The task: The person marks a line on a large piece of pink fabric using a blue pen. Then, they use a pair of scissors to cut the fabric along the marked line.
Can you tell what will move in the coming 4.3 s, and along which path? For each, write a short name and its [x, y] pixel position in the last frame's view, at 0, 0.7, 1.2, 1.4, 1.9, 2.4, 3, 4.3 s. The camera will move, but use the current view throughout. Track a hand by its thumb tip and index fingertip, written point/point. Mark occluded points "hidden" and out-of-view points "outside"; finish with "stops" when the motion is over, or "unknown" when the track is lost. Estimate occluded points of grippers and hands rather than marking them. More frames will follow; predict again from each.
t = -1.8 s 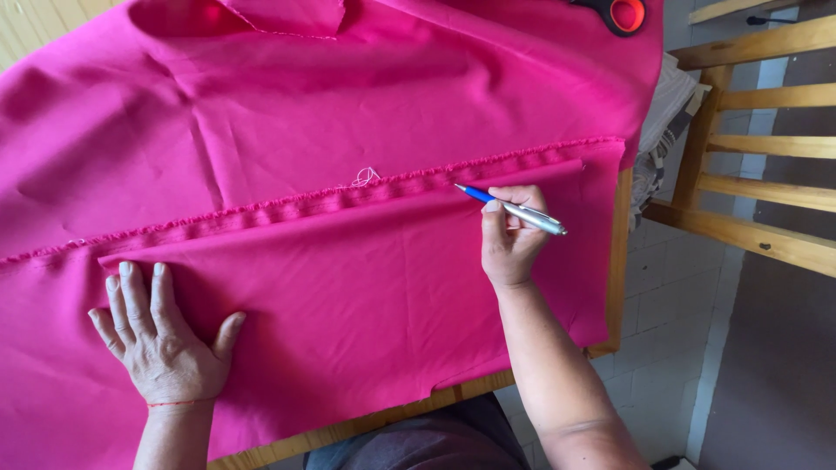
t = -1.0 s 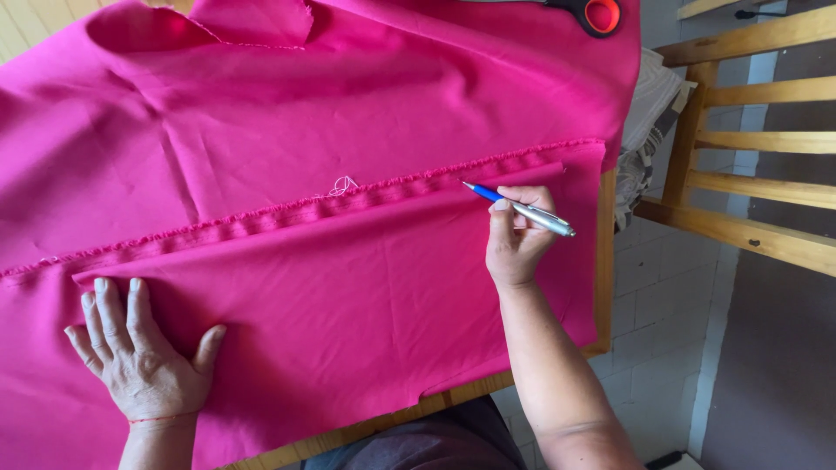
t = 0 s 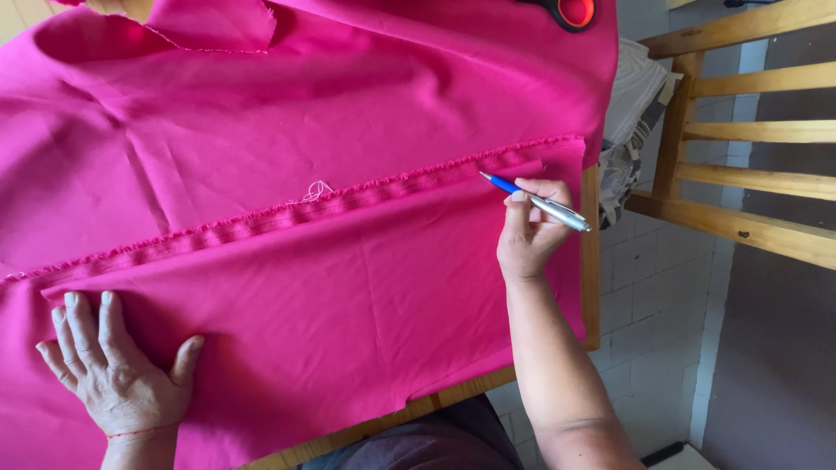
blue and silver pen: [534, 201] [559, 198] [567, 198] [570, 198] [595, 196] [555, 171] outside [237, 153]
small pink fabric pattern piece: [321, 321] [321, 321] [321, 321] [321, 321] [321, 321] [333, 330] [345, 378] [84, 33]
left hand: [200, 339]/[102, 296] [203, 338]/[102, 297] [203, 339]/[102, 298] [204, 339]/[103, 298] [202, 338]/[104, 296] [203, 340]/[108, 294] [261, 367]/[205, 300] outside
right hand: [521, 193]/[521, 186] [546, 190]/[547, 182] [553, 197]/[558, 182] [556, 191]/[560, 181] [588, 188]/[594, 178] [534, 186]/[532, 173] outside [231, 165]/[236, 154]

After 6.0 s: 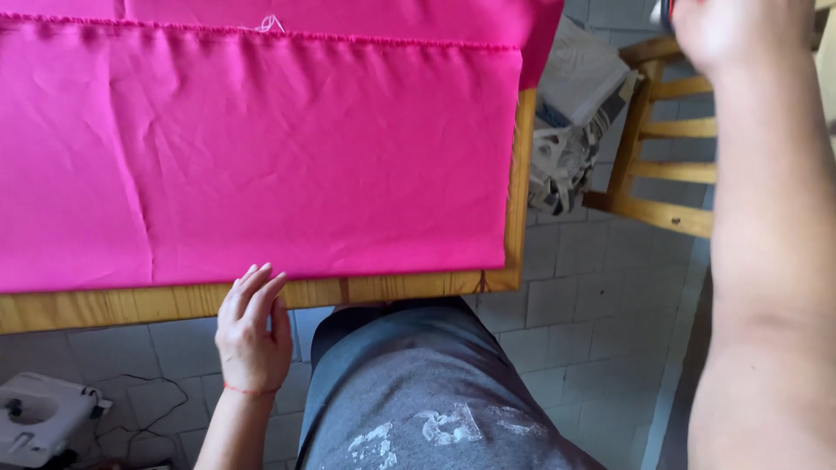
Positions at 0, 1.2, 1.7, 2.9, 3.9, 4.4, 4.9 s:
black and red scissors: [664, 13] [578, 261] [574, 249] [540, 223] [529, 224] [518, 221] [517, 222]
large pink fabric: [261, 117] [261, 117] [434, 167] [438, 131] [430, 135] [426, 131] [424, 129]
left hand: [273, 296]/[284, 277] [458, 280]/[453, 270] [480, 254]/[478, 248] [492, 247]/[500, 252] [472, 248]/[480, 254] [470, 244]/[476, 248] [471, 243]/[476, 247]
right hand: [676, 29]/[726, 1] [596, 293]/[605, 281] [600, 284]/[597, 276] [567, 257]/[574, 245] [556, 259]/[569, 250] [539, 255]/[548, 246] [540, 258]/[553, 248]

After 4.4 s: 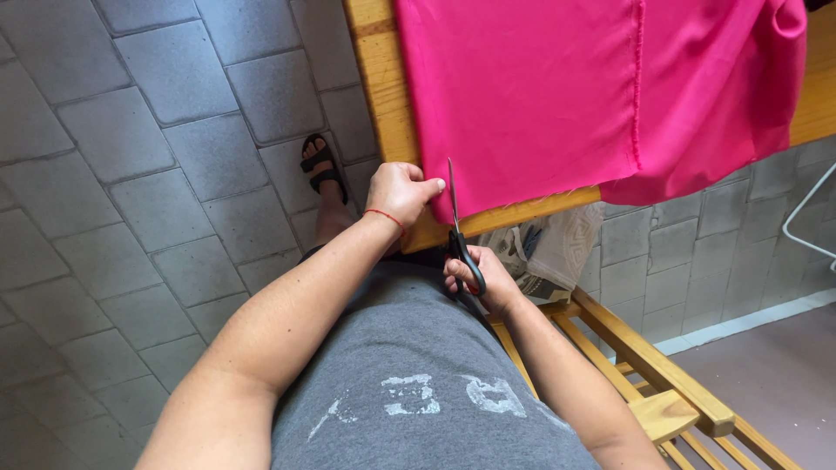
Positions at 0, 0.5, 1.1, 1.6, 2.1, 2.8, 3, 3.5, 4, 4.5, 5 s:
black and red scissors: [457, 231] [456, 230] [458, 221] [458, 212] [458, 208] [461, 197] [461, 196] [459, 186] stops
large pink fabric: [575, 91] [575, 88] [576, 89] [577, 84] [577, 80] [577, 78] [576, 76] [574, 74] [561, 55] stops
left hand: [440, 181]/[433, 191] [440, 183]/[433, 191] [441, 183]/[434, 190] [441, 183]/[435, 190] [443, 182]/[437, 189] [443, 182]/[437, 189] [443, 185]/[437, 192] [443, 186]/[437, 194] [426, 191]/[406, 171] [436, 240]/[437, 155] [436, 242]/[439, 156]
right hand: [442, 259]/[446, 267] [439, 261]/[447, 271] [443, 250]/[452, 265] [446, 243]/[453, 260] [443, 237]/[450, 254] [450, 227]/[457, 247] [451, 227]/[459, 246] [448, 219]/[458, 240] [443, 220]/[457, 237] [444, 216]/[457, 234] [446, 212]/[457, 231]

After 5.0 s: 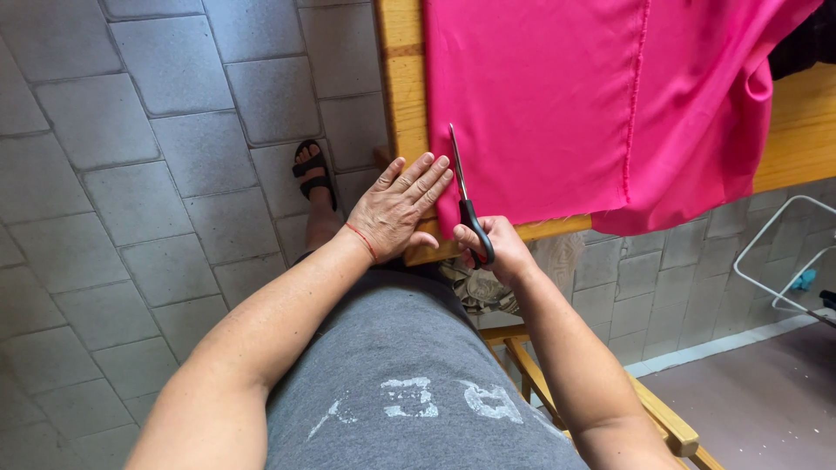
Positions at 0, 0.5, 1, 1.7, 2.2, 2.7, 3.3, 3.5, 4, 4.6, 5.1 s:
black and red scissors: [465, 198] [466, 190] [465, 184] [463, 174] [461, 164] [462, 159] [460, 148] [461, 144] [459, 135] [460, 126] [460, 120]
right hand: [452, 227]/[460, 246] [451, 220]/[460, 241] [451, 214]/[461, 233] [450, 205]/[459, 225] [447, 194]/[456, 217] [447, 189]/[457, 212] [442, 181]/[455, 203] [443, 174]/[456, 197] [442, 166]/[454, 190] [443, 158]/[458, 182] [444, 152]/[458, 176]

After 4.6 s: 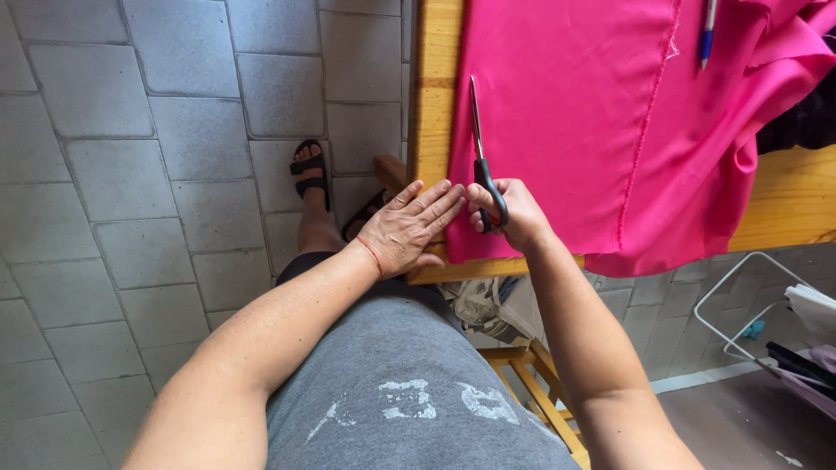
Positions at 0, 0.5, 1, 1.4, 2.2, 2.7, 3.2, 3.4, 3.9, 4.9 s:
black and red scissors: [479, 157] [481, 151] [483, 146] [485, 140] [494, 127] [502, 121] [508, 112] [509, 109] [513, 99] [513, 89]
right hand: [460, 185]/[469, 208] [462, 179]/[470, 203] [463, 176]/[475, 199] [466, 171]/[478, 192] [475, 163]/[491, 181] [489, 162]/[507, 174] [499, 154]/[519, 162] [503, 155]/[523, 160] [511, 146]/[532, 147] [515, 140]/[543, 136]

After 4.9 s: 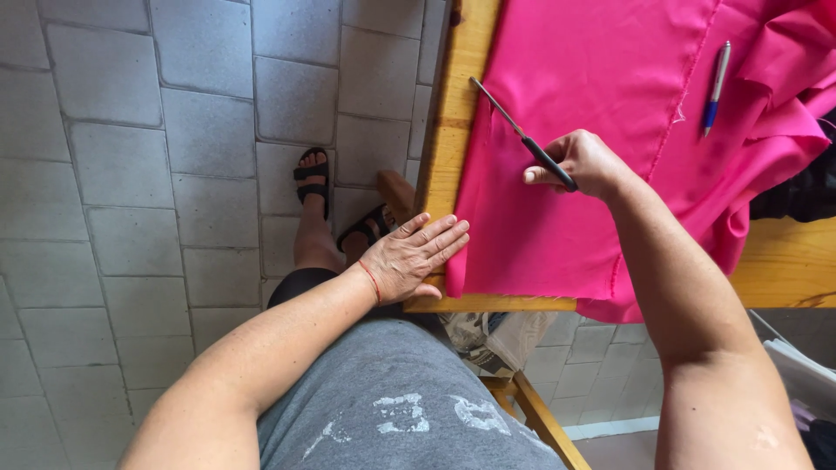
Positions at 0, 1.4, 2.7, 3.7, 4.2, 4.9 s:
black and red scissors: [524, 136] [559, 221] [396, 150] [413, 159] [433, 135] [439, 125]
narrow pink fabric strip: [468, 196] [456, 243] outside hidden hidden hidden
left hand: [440, 303]/[468, 239] [448, 254]/[451, 254] outside outside/[497, 81] outside/[492, 86] outside/[498, 83]
right hand: [521, 184]/[548, 184] [508, 247]/[522, 245] [353, 146]/[374, 191] [380, 165]/[405, 206] [410, 179]/[430, 188] [428, 154]/[440, 178]

